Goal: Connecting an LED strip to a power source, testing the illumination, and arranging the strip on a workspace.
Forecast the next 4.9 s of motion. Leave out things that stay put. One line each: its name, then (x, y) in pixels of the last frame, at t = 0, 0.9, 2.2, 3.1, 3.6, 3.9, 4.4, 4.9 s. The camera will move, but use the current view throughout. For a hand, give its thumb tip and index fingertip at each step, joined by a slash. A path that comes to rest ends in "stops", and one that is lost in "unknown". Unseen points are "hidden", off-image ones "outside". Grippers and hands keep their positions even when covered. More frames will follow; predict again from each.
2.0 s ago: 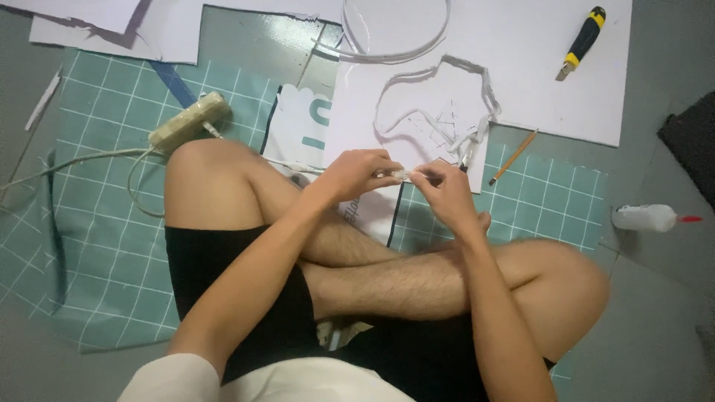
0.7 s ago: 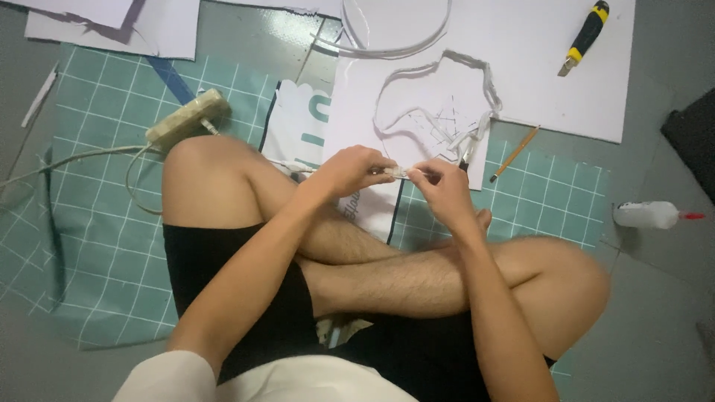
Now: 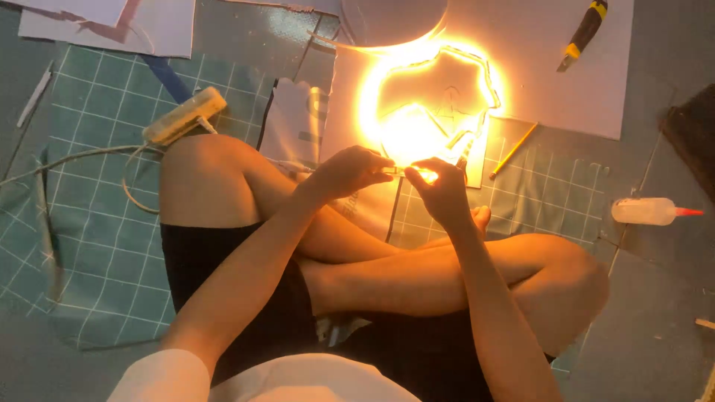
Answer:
flexible LED light strip: (421, 111) (420, 111) (420, 116) (419, 116) (419, 117) (416, 116) (418, 92) (417, 91)
white power cord with clear connector: (389, 171) (387, 168) (386, 167) (387, 165) (378, 163) (383, 168) (381, 160) (383, 157)
left hand: (391, 177)/(390, 167) (391, 176)/(391, 161) (387, 175)/(385, 161) (394, 174)/(393, 160) (391, 164)/(389, 158) stops
right hand: (404, 170)/(412, 167) (407, 168)/(412, 167) (406, 170)/(413, 167) (404, 167)/(413, 164) (415, 171)/(424, 164) (417, 164)/(419, 155) (409, 169)/(415, 154) (410, 165)/(418, 141)

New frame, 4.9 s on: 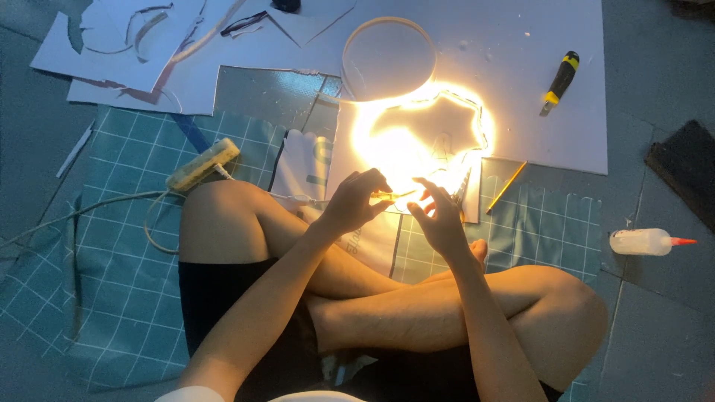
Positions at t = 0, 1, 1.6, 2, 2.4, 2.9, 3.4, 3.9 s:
flexible LED light strip: (411, 136) (411, 147) (418, 146) (419, 148) (416, 145) (430, 136) (424, 134) (424, 133)
white power cord with clear connector: (383, 195) (390, 201) (385, 209) (388, 209) (389, 206) (375, 197) (382, 203) (385, 205)
left hand: (388, 205)/(387, 191) (394, 204)/(393, 194) (391, 217)/(392, 204) (395, 217)/(395, 204) (399, 213)/(397, 201) (384, 204)/(384, 192) (388, 210)/(390, 199) (389, 213)/(391, 201)
right hand: (408, 201)/(415, 180) (407, 202)/(414, 198) (405, 206)/(411, 204) (400, 203)/(405, 209) (407, 202)/(410, 205) (417, 194)/(417, 198) (404, 196)/(405, 201) (401, 199)/(403, 204)

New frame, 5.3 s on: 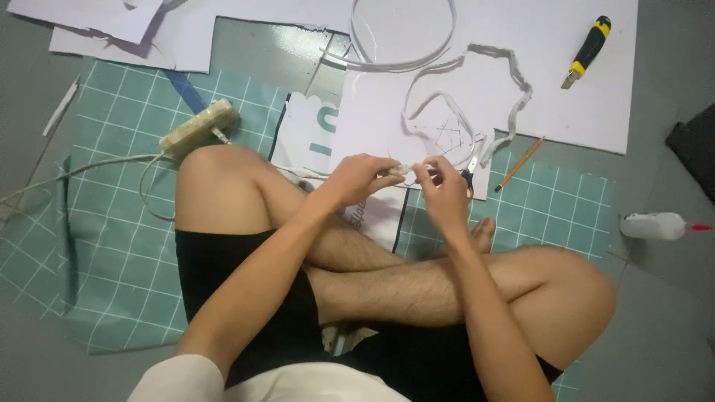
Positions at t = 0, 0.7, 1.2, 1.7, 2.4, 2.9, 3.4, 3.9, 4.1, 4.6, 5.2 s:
right hand: (417, 163)/(418, 166) (413, 168)/(416, 171) (418, 166)/(419, 171) (417, 166)/(418, 171) (414, 170)/(419, 171) (408, 169)/(413, 172) (426, 159)/(426, 160) (424, 161)/(427, 162) (421, 160)/(424, 162) (425, 159)/(429, 159) (431, 163)/(440, 159)

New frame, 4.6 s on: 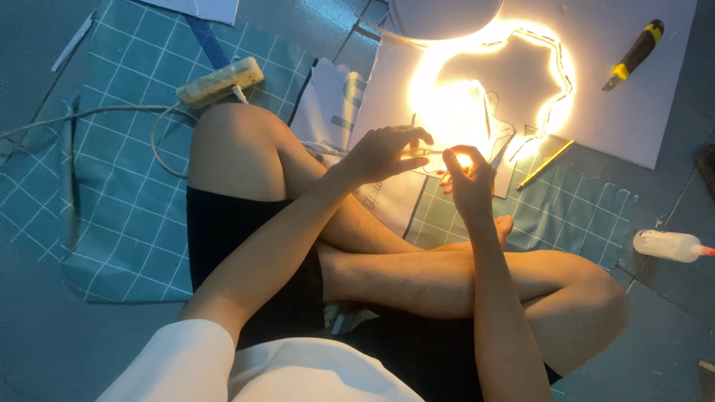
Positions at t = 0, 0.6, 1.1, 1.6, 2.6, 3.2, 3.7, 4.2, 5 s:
white power cord with clear connector: (417, 152) (411, 157) (414, 162) (415, 163) (413, 162) (411, 167) (413, 160) stops
left hand: (428, 160)/(428, 144) (418, 165)/(415, 150) (420, 169)/(410, 158) (417, 173)/(410, 160) (417, 173)/(409, 152) (414, 176)/(414, 148) (418, 170)/(421, 144) (425, 169)/(424, 147) (421, 170)/(423, 151)
right hand: (448, 151)/(450, 151) (452, 156)/(462, 154) (449, 157)/(462, 148) (447, 159)/(459, 150) (441, 157)/(452, 155) (429, 161)/(437, 166) (439, 158)/(436, 163) (438, 161)/(437, 161) (435, 162)/(437, 162)

